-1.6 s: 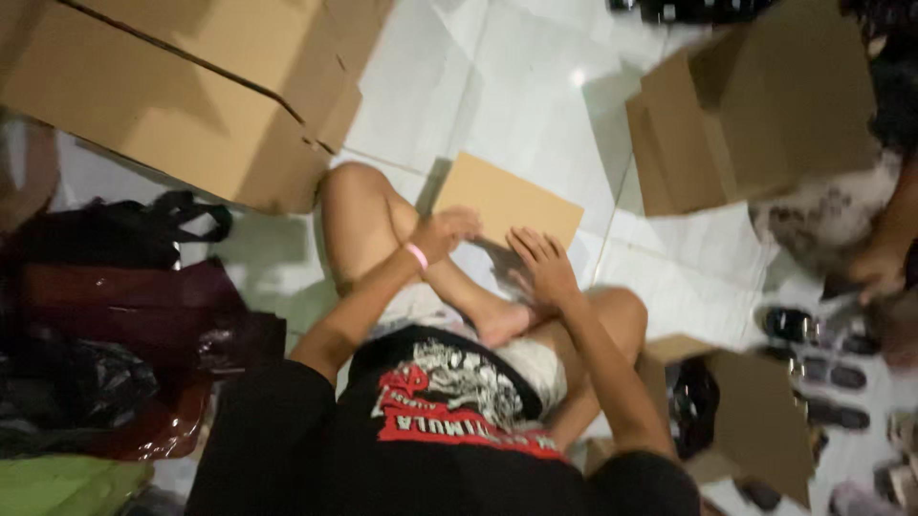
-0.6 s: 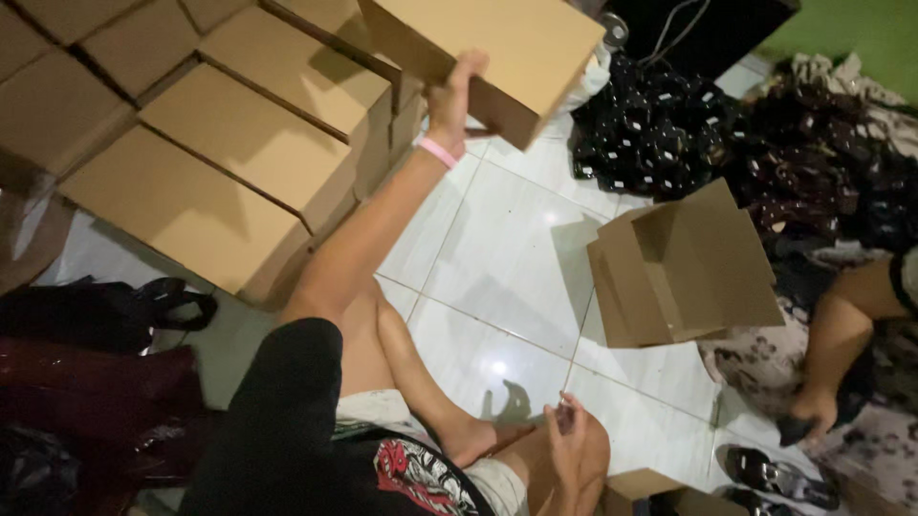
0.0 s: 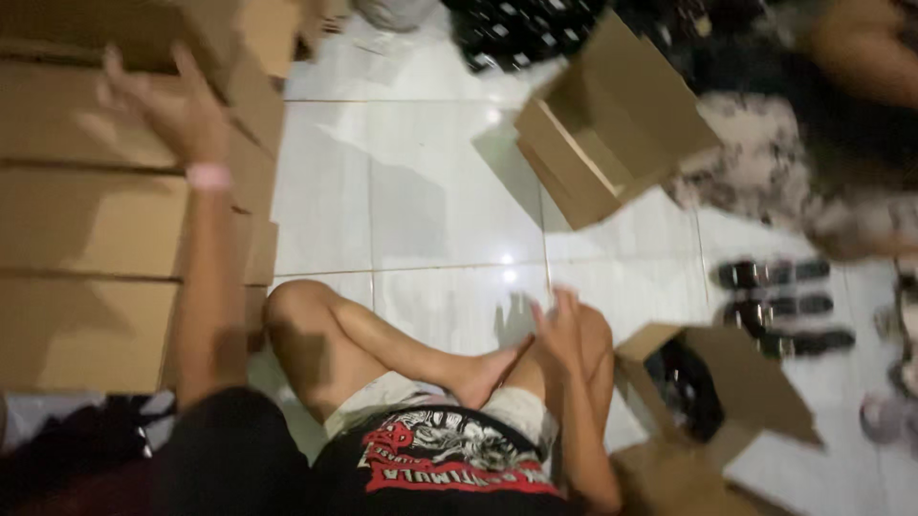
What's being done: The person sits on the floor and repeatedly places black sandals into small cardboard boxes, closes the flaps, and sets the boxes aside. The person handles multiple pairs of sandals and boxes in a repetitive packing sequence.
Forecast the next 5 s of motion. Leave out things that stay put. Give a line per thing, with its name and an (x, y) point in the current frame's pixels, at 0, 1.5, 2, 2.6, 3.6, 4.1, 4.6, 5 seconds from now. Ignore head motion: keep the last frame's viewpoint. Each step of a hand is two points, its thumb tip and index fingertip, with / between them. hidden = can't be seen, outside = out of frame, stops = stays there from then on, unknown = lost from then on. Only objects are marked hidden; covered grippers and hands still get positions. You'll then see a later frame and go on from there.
pair of black sandals: (789, 325) (789, 336) (777, 320) (499, 304) (382, 401) (378, 407) (443, 329) (458, 286)
left hand: (191, 58)/(104, 51) (401, 253)/(385, 241) (400, 245)/(379, 227) (446, 330)/(438, 291) (346, 413)/(352, 372) (364, 479)/(350, 389) (425, 391)/(431, 319) (422, 330)/(452, 259)
right hand: (537, 299)/(558, 281) (736, 338)/(767, 317) (758, 309)/(769, 309) (513, 373)/(533, 331) (443, 422)/(414, 399) (436, 421)/(377, 376) (487, 363)/(467, 299) (499, 324)/(478, 260)

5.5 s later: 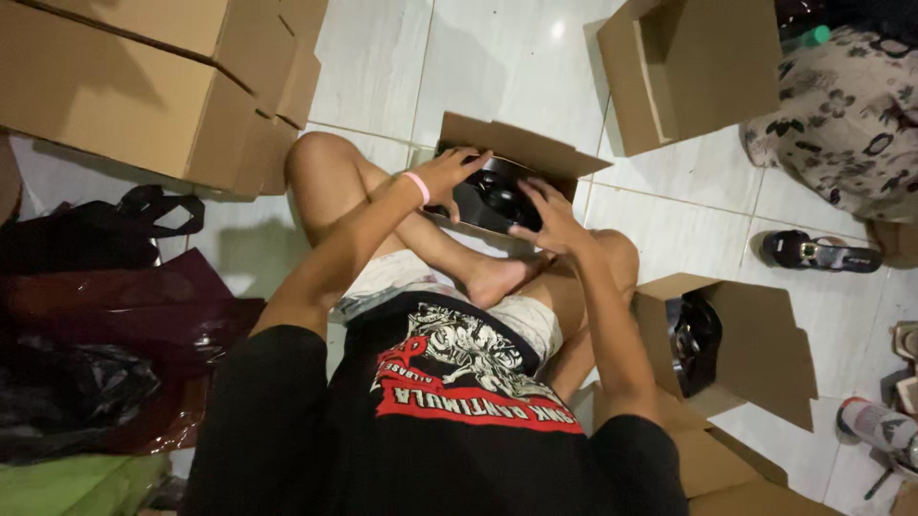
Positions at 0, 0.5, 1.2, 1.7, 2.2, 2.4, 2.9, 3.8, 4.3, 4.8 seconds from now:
cardboard shoe box with lid flap: (509, 175) (505, 174) (510, 160) (509, 161) (488, 176) (498, 171) (500, 172) (465, 137) outside hidden
cardboard shoe box with lid flap: (688, 72) (688, 72) (688, 72) (688, 72) (688, 72) (688, 72) (688, 72) (688, 72) (690, 53) (589, 135)
left hand: (453, 227)/(494, 151) (449, 192)/(471, 159) (441, 185)/(444, 142) (449, 199)/(441, 145) (449, 193)/(424, 132) (447, 197)/(448, 159) (461, 211)/(477, 203) (452, 189)/(407, 166) outside outside
right hand: (512, 237)/(520, 185) (523, 226)/(530, 203) (535, 222)/(562, 168) (515, 206)/(542, 171) (498, 169)/(495, 127) (512, 229)/(497, 197) (519, 234)/(504, 203) (476, 190)/(493, 112) (624, 93)/(664, 63) (622, 202)/(647, 172)

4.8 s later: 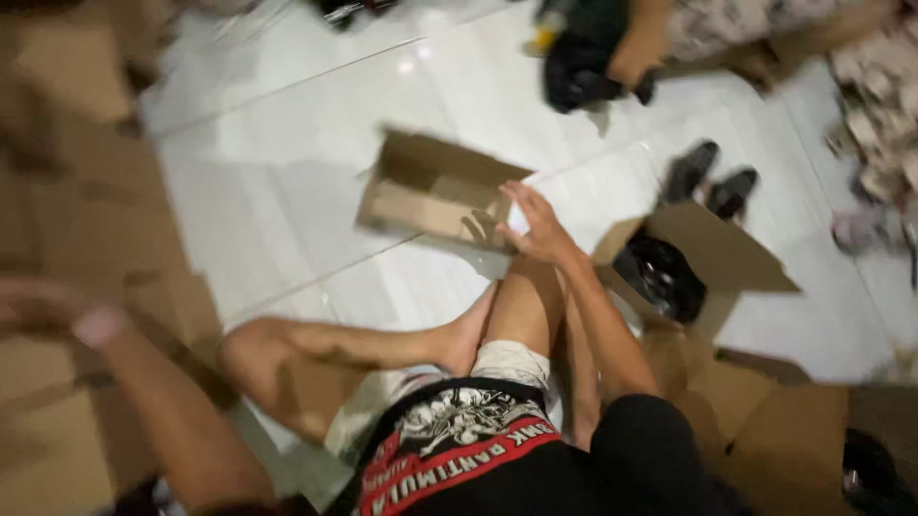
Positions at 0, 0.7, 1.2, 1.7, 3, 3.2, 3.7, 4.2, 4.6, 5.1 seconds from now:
cardboard shoe box with lid flap: (442, 191) (459, 194) (413, 239) (375, 270) stops
pair of black sandals: (710, 183) (718, 191) (701, 131) (352, 297) (347, 432) (346, 435) (368, 315) (372, 294) (374, 308) (384, 302)
left hand: (30, 235)/outside (380, 185)/(372, 175) (353, 225)/(346, 257) (392, 353)/(349, 316) (403, 455)/(331, 397) (399, 454)/(326, 397) (390, 327)/(377, 269) (370, 300)/(389, 239) (365, 269)/(379, 247) (389, 274)/(368, 244)
right hand: (506, 223)/(505, 190) (678, 226)/(682, 226) (685, 154)/(698, 142) (394, 336)/(388, 305) (430, 383)/(376, 368) (424, 384)/(350, 378) (449, 284)/(417, 255) (442, 286)/(412, 229) (436, 263)/(419, 230) (444, 273)/(431, 254)

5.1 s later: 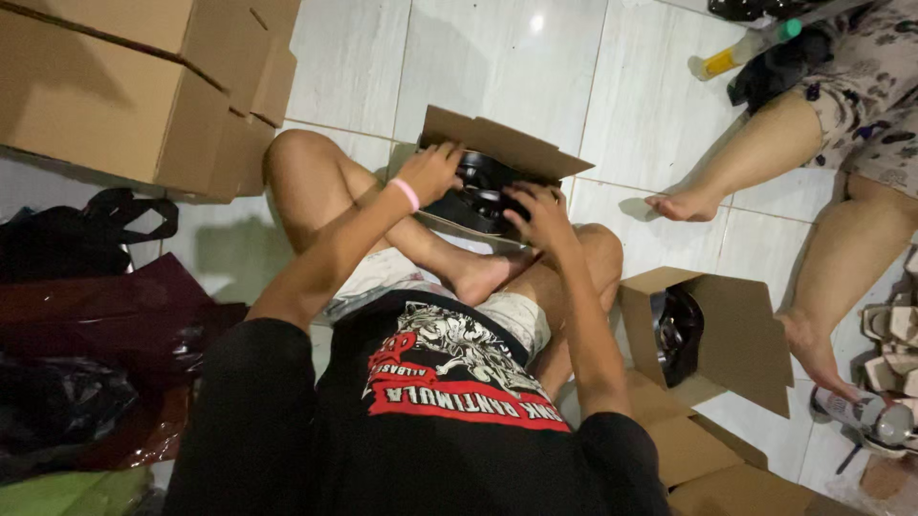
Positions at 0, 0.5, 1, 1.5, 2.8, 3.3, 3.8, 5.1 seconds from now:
cardboard shoe box with lid flap: (495, 175) (494, 176) (495, 176) (501, 176) (490, 192) (494, 186) (490, 182) outside
left hand: (459, 182)/(460, 142) (444, 181)/(464, 148) (418, 195)/(424, 156) (427, 200)/(430, 144) (443, 212)/(410, 151) (450, 230)/(465, 217) (458, 221)/(475, 211) outside
right hand: (507, 213)/(506, 190) (498, 220)/(504, 198) (547, 232)/(564, 188) (534, 231)/(554, 188) (486, 185)/(480, 144) (517, 240)/(493, 210) (527, 253)/(502, 221) (525, 260)/(539, 236)

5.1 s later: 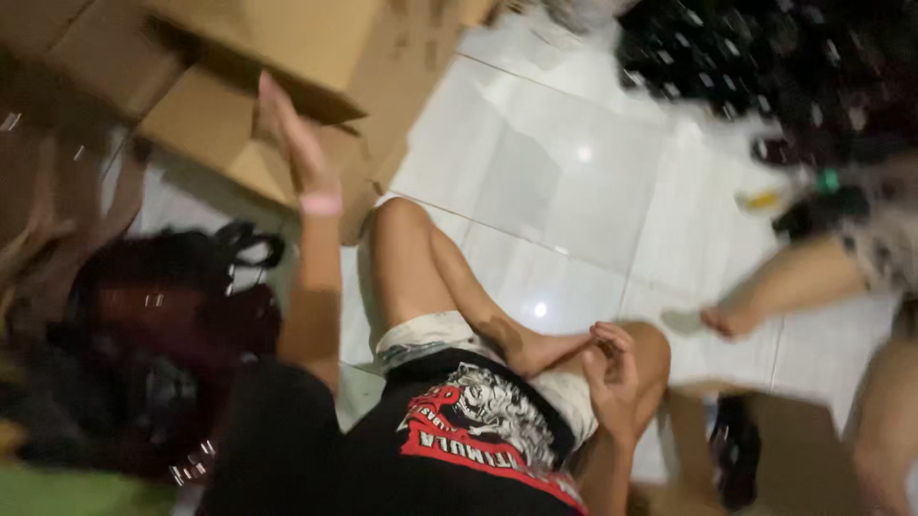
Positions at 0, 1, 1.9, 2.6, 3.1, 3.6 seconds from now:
open cardboard box with black sandals: hidden outside outside (595, 234) (571, 199) (576, 215)
left hand: (269, 90)/(263, 66) outside (692, 421)/(730, 381) (503, 192)/(506, 189) (474, 208)/(468, 205) (482, 200)/(469, 194)
right hand: (583, 346)/(599, 325) outside outside (663, 330)/(658, 305) (620, 259)/(623, 248) (640, 268)/(655, 249)

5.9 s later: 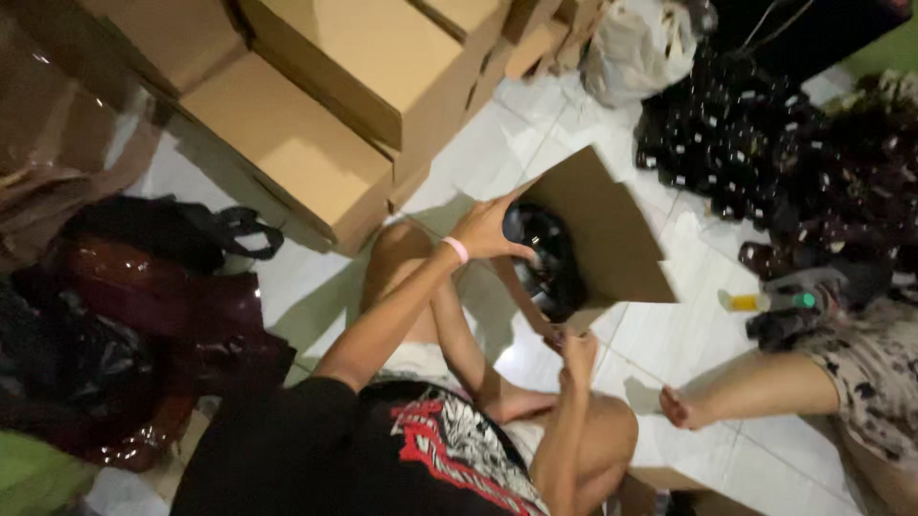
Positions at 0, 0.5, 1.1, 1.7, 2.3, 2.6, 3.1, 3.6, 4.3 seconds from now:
open cardboard box with black sandals: hidden hidden outside (642, 432) (407, 73) hidden hidden hidden hidden
open cardboard box with black sandals: (681, 494) (681, 494) (681, 494) (681, 494) (681, 494) (681, 494) (681, 494) outside (494, 247)
closed cardboard shoe box: outside outside outside outside outside outside outside outside (605, 362)
right hand: (567, 320)/(562, 317) (559, 161)/(584, 122) outside outside/(633, 510) (518, 173)/(514, 129) (641, 417)/(670, 427) outside outside (589, 430)/(630, 392)

